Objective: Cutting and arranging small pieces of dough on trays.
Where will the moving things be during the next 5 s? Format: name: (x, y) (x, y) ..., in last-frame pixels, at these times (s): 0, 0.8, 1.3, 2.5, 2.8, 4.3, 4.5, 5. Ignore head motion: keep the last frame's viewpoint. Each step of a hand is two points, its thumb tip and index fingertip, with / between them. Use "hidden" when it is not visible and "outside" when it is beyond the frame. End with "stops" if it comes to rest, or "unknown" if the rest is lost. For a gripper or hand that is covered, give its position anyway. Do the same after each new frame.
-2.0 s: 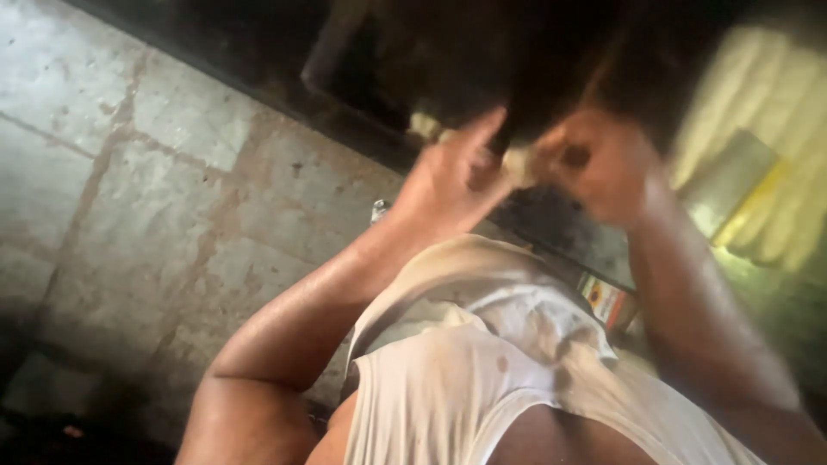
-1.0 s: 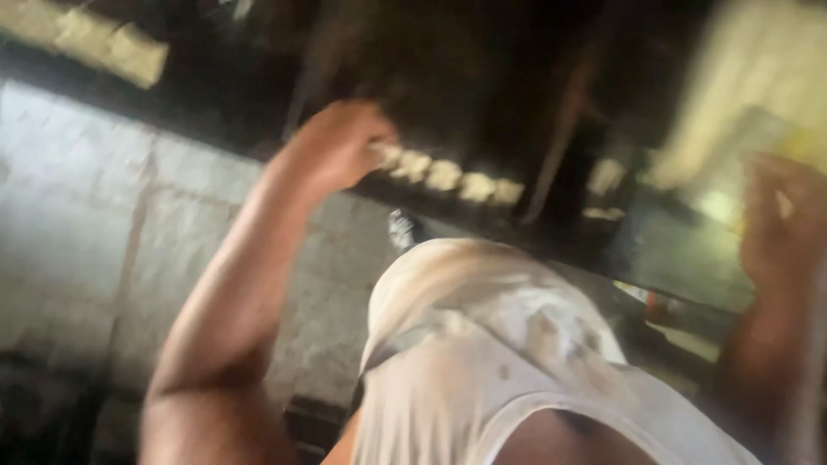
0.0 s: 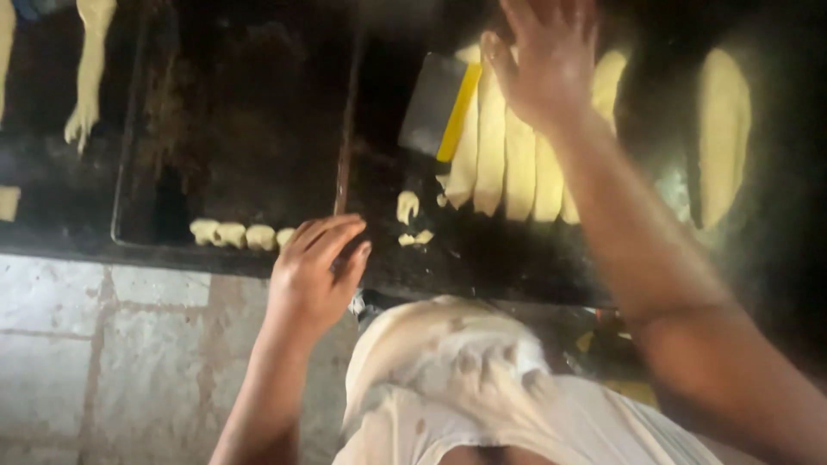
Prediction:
yellow-handled dough scraper: (439, 107) (439, 107) (439, 107) (439, 107) (439, 107) (439, 107) (439, 107) (590, 139)
long dough strip: (605, 103) (564, 147) (686, 273) (656, 231) (662, 231) (638, 228) stops
left hand: (364, 243)/(357, 226) (471, 257)/(468, 235) (563, 269)/(580, 233) (591, 239)/(577, 233) (577, 245)/(567, 226) (511, 223)/(509, 206) (470, 229)/(467, 212) (476, 252)/(473, 228)
right hand: (487, 38)/outside (566, 90)/(585, 53) (712, 287)/(723, 258) (618, 262)/(638, 228) (615, 255)/(633, 219) (516, 288)/(525, 236) (550, 189)/(562, 180) (614, 137)/(642, 121)

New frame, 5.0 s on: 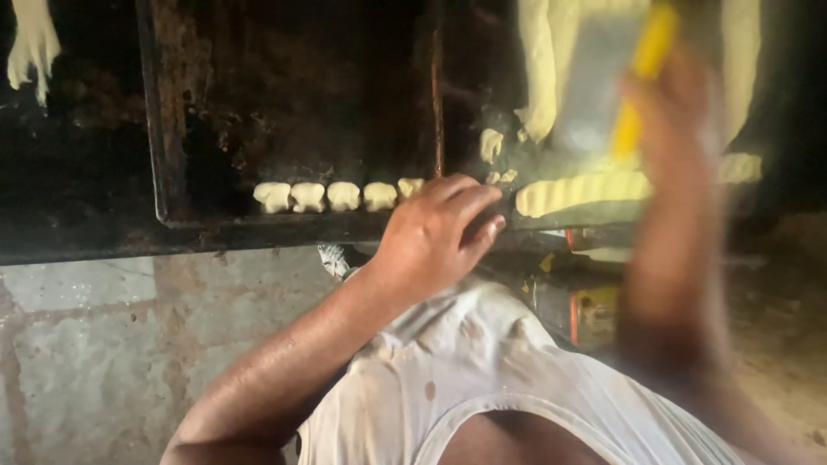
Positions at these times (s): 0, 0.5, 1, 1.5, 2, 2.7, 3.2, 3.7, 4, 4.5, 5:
yellow-handled dough scraper: (614, 84) (615, 193) (728, 183) outside (584, 41) stops
small dough piece: hidden (515, 210) (515, 210) (515, 210) (525, 215) (488, 196) (530, 190) (454, 163) (414, 146) (418, 129) (444, 139)
left hand: (497, 218)/(492, 192) (496, 219)/(492, 210) (494, 216)/(486, 207) (498, 221)/(485, 215) (515, 226)/(498, 205) (497, 199)/(495, 182) (531, 224)/(523, 164) (475, 181)/(467, 155) (430, 160)/(416, 133) (428, 146)/(407, 118) (451, 153)/(437, 132)
right hand: (623, 82)/(650, 64) (607, 177)/(626, 163) (723, 175)/(741, 160) (800, 146)/outside (551, 202)/(533, 182) (518, 214)/(523, 217) (535, 197)/(537, 184) (513, 182)/(500, 161) (473, 201)/(465, 193) (445, 167)/(444, 150) (503, 201)/(496, 193)

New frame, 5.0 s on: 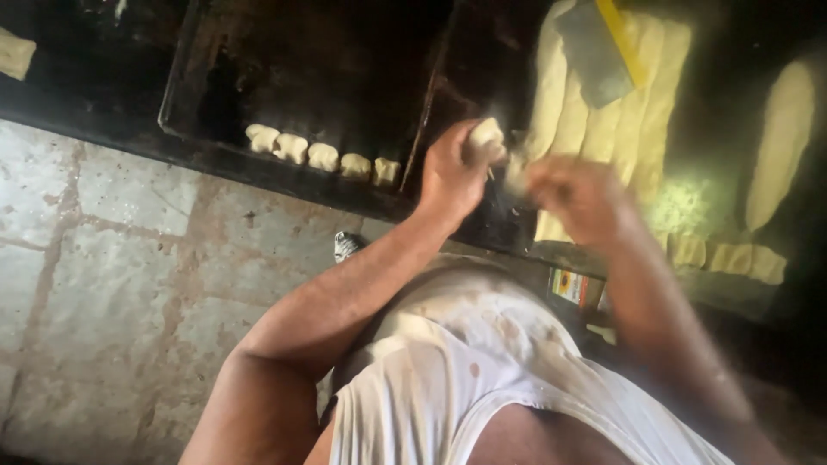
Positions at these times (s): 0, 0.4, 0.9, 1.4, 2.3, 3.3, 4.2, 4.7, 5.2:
small dough piece: (486, 134) (538, 155) (537, 165) (478, 141) stops
small dough piece: (553, 227) hidden hidden hidden hidden (500, 184) (491, 150) (563, 186) (564, 188)
left hand: (491, 143)/(482, 124) (539, 168)/(539, 160) (535, 188)/(527, 187) (414, 137)/(408, 89) (464, 159)/(473, 148) (515, 194)/(516, 179) (493, 151)/(497, 140) (575, 206)/(584, 192) (569, 180)/(572, 172)
right hand: (525, 198)/(519, 192) (542, 192)/(547, 179) (549, 172)/(538, 142) (540, 192)/(544, 180) (585, 177)/(584, 160) (555, 183)/(555, 176) (556, 171)/(557, 175) (578, 183)/(578, 158) (572, 215)/(574, 205)

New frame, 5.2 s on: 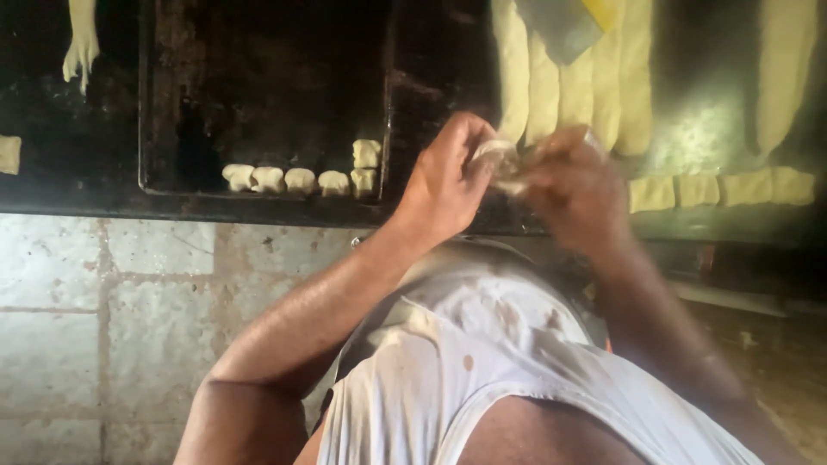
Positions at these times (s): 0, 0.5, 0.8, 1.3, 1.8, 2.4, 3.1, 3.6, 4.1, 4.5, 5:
small dough piece: (501, 165) (517, 161) (491, 157) (477, 174) (481, 175) (402, 116) stops
small dough piece: (612, 192) (612, 192) (612, 192) (612, 192) (612, 192) (612, 192) (612, 192) (599, 191) (528, 169) stops
left hand: (500, 157)/(504, 147) (517, 184)/(513, 148) (498, 158)/(507, 153) (487, 176)/(458, 111) (359, 146)/(354, 114) (385, 125)/(391, 103) (397, 120)/(401, 107) (508, 178)/(511, 152) (513, 176)/(515, 164) (512, 182)/(508, 150) (530, 178)/(529, 171)
right hand: (524, 188)/(520, 178) (533, 150)/(532, 134) (500, 206)/(519, 175) (499, 167)/(495, 146) (492, 168)/(502, 167) (463, 119)/(431, 102) (631, 170)/(631, 166) (597, 210)/(598, 202) (765, 152)/(761, 142) (639, 217)/(629, 201) (540, 155)/(545, 143)

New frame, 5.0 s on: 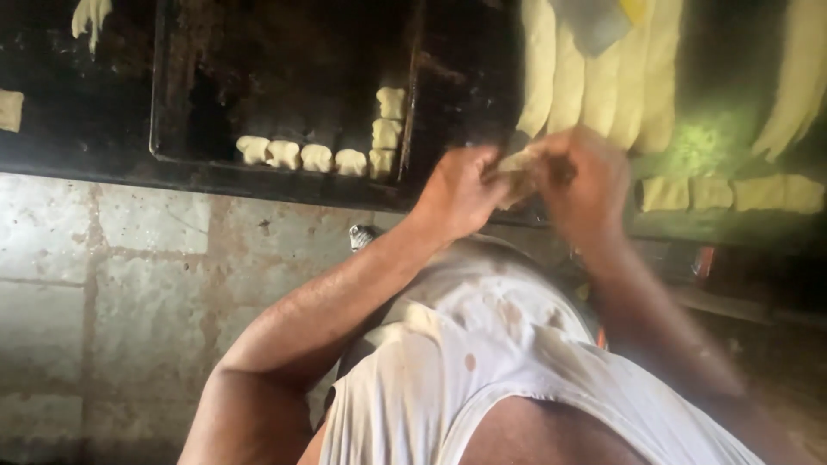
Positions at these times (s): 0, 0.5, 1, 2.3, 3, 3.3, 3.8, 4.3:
small dough piece: (514, 174) (556, 176) (536, 166) (508, 158) (490, 174) (494, 159) (453, 77) (427, 86)
left hand: (522, 182)/(522, 174) (534, 183)/(534, 182) (536, 189)/(542, 172) (511, 173)/(518, 151) (467, 162)/(439, 96) (395, 130)/(378, 79) (390, 102)/(378, 66) (422, 78)/(429, 66)
right hand: (534, 158)/(540, 146) (562, 163)/(562, 161) (529, 190)/(552, 167) (530, 203)/(531, 180) (506, 182)/(498, 158) (516, 137)/(519, 136) (457, 90)/(467, 66) (566, 155)/(565, 145)

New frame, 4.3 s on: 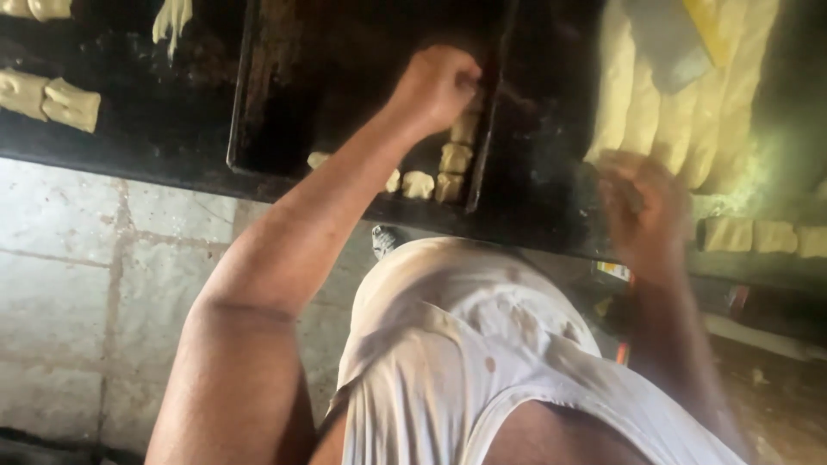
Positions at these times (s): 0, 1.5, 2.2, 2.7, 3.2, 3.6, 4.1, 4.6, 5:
small dough piece: (473, 97) (456, 91) stops
small dough piece: (728, 234) (610, 220) (627, 218) (578, 195) (582, 186) (518, 195) (470, 38) (477, 54) (475, 60)
left hand: (469, 89)/(476, 77) (592, 211)/(596, 205) (607, 225)/(614, 206) (563, 198)/(566, 177) (570, 198)/(579, 173) (518, 193)/(515, 173) (427, 127)/(421, 94) (472, 45)/(481, 33) (476, 56)/(484, 49)
right hand: (609, 177)/(610, 168) (602, 236)/(607, 229) (631, 230)/(619, 223) (800, 196)/(798, 185) (580, 218)/(600, 193) (540, 200)/(548, 193) (504, 24)/(497, 32) (573, 144)/(564, 129) (679, 241)/(678, 228)

